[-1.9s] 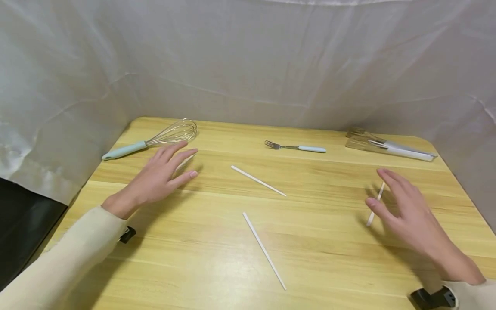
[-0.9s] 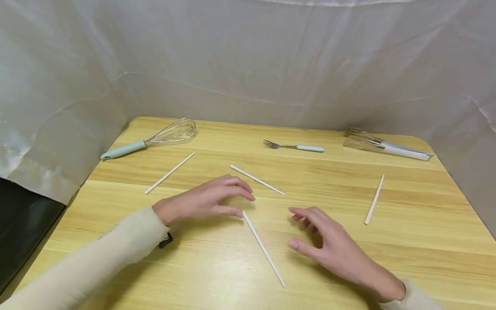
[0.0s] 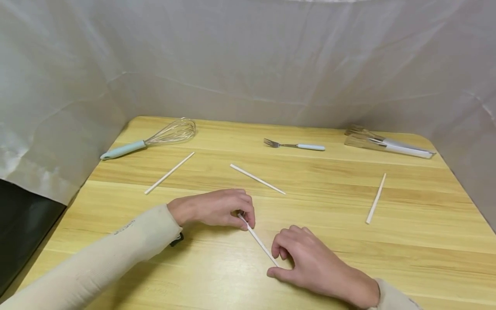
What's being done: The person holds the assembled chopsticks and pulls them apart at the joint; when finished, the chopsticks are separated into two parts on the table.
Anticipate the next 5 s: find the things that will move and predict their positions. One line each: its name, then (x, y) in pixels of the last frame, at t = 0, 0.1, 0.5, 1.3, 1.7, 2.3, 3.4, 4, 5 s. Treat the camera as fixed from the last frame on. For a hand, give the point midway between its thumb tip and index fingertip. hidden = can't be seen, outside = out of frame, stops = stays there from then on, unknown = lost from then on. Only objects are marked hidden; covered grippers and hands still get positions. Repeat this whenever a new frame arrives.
white chopstick handle half: (250, 229) (250, 229) (249, 231) (256, 222) (259, 212) (261, 205) (223, 187) (218, 190) (218, 196)
white chopstick tip half: (271, 257) (271, 257) (276, 252) (293, 222) (295, 215) (296, 206) (332, 192) (336, 185) (328, 188)
left hand: (250, 230) (250, 230) (249, 231) (254, 223) (262, 214) (268, 208) (233, 189) (226, 192) (225, 197)
right hand: (273, 265) (274, 263) (279, 255) (290, 223) (290, 215) (285, 209) (324, 191) (332, 185) (325, 188)

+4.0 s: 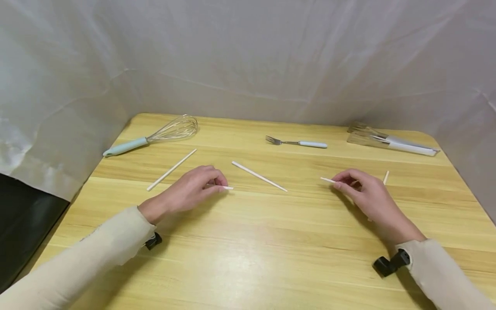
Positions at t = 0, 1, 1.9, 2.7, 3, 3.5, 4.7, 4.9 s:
white chopstick handle half: (246, 169) (246, 169) (246, 169) (244, 169) (243, 172) (249, 171) (265, 191) (266, 193)
white chopstick tip half: (274, 183) (274, 183) (274, 183) (271, 182) (271, 182) (282, 177) (299, 193) (300, 196)
left hand: (227, 190) (226, 194) (231, 185) (242, 169) (241, 171) (246, 171) (273, 194) (274, 195)
right hand: (334, 182) (326, 185) (288, 182) (277, 186) (277, 184) (287, 177) (292, 196) (290, 199)

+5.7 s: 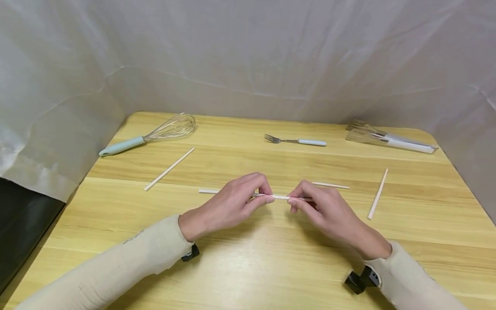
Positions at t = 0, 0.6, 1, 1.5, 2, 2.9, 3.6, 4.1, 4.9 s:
white chopstick handle half: (265, 195) (218, 172) (219, 173) (220, 178) stops
white chopstick tip half: (298, 199) (343, 190) (342, 195) (342, 198) (334, 198) (330, 194) (325, 192) (328, 192) (350, 190)
white chopstick handle half: (158, 179) (158, 179) (158, 179) (158, 179) (158, 179) hidden (160, 177) (166, 173) (230, 173)
white chopstick tip half: (183, 158) (183, 158) (183, 158) (183, 158) (183, 158) (183, 158) (183, 157) (192, 159) (256, 169)
left hand: (272, 199) (227, 174) (226, 174) (226, 181) (225, 184) (195, 173) (163, 180) (165, 177) (217, 178)
right hand: (292, 201) (335, 192) (337, 195) (337, 199) (329, 199) (326, 196) (326, 196) (326, 196) (328, 183)

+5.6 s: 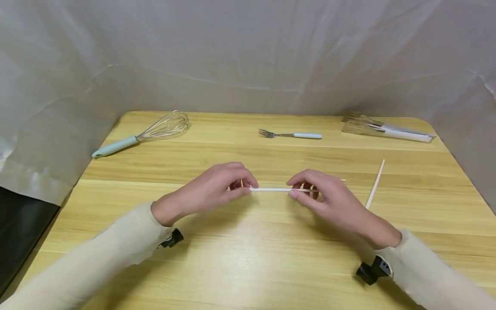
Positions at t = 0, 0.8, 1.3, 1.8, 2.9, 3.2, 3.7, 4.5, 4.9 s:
white chopstick handle half: (258, 189) (260, 186) (263, 186) (252, 178) (206, 163) (207, 167) (209, 172) (215, 170) (216, 170)
white chopstick tip half: (296, 189) (295, 192) (296, 190) (303, 187) (327, 167) (323, 170) (319, 172) (323, 170) (323, 170)
left hand: (254, 190) (271, 192) (269, 190) (252, 182) (216, 164) (218, 167) (220, 172) stops
right hand: (291, 191) (285, 194) (287, 194) (301, 191) (327, 165) (323, 168) (321, 170) (346, 167) (368, 170)

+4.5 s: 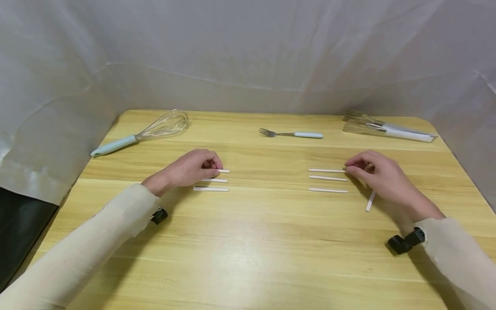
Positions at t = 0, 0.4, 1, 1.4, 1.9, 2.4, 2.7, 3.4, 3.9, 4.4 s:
white chopstick handle half: (371, 201) (371, 201) (374, 198) (362, 204) (345, 203) (305, 188) (279, 188) (264, 182) stops
white chopstick tip half: hidden hidden (382, 171) (385, 188) (375, 195) (341, 186) (315, 185) (299, 183) stops
left hand: (221, 172) (221, 172) (221, 172) (221, 172) (222, 172) (237, 163) (256, 172) (271, 185) stops
right hand: (347, 167) (370, 170) (380, 176) (379, 192) (370, 197) (338, 188) (314, 187) (295, 184) (290, 186) (289, 187)

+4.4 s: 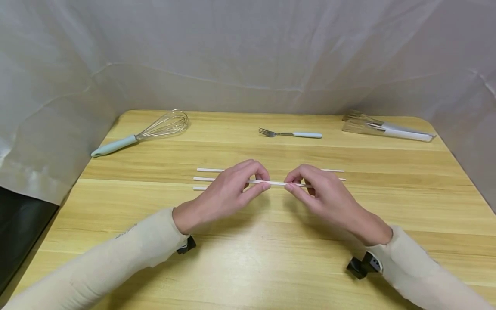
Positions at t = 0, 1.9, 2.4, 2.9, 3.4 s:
white chopstick handle half: (263, 182) (199, 159) (203, 184) (211, 197) (214, 202)
white chopstick tip half: (296, 184) (355, 175) (344, 194) (339, 198) (329, 202)
left hand: (269, 184) (213, 161) (212, 186) (217, 199) (218, 203)
right hand: (288, 186) (346, 178) (339, 196) (334, 199) (326, 203)

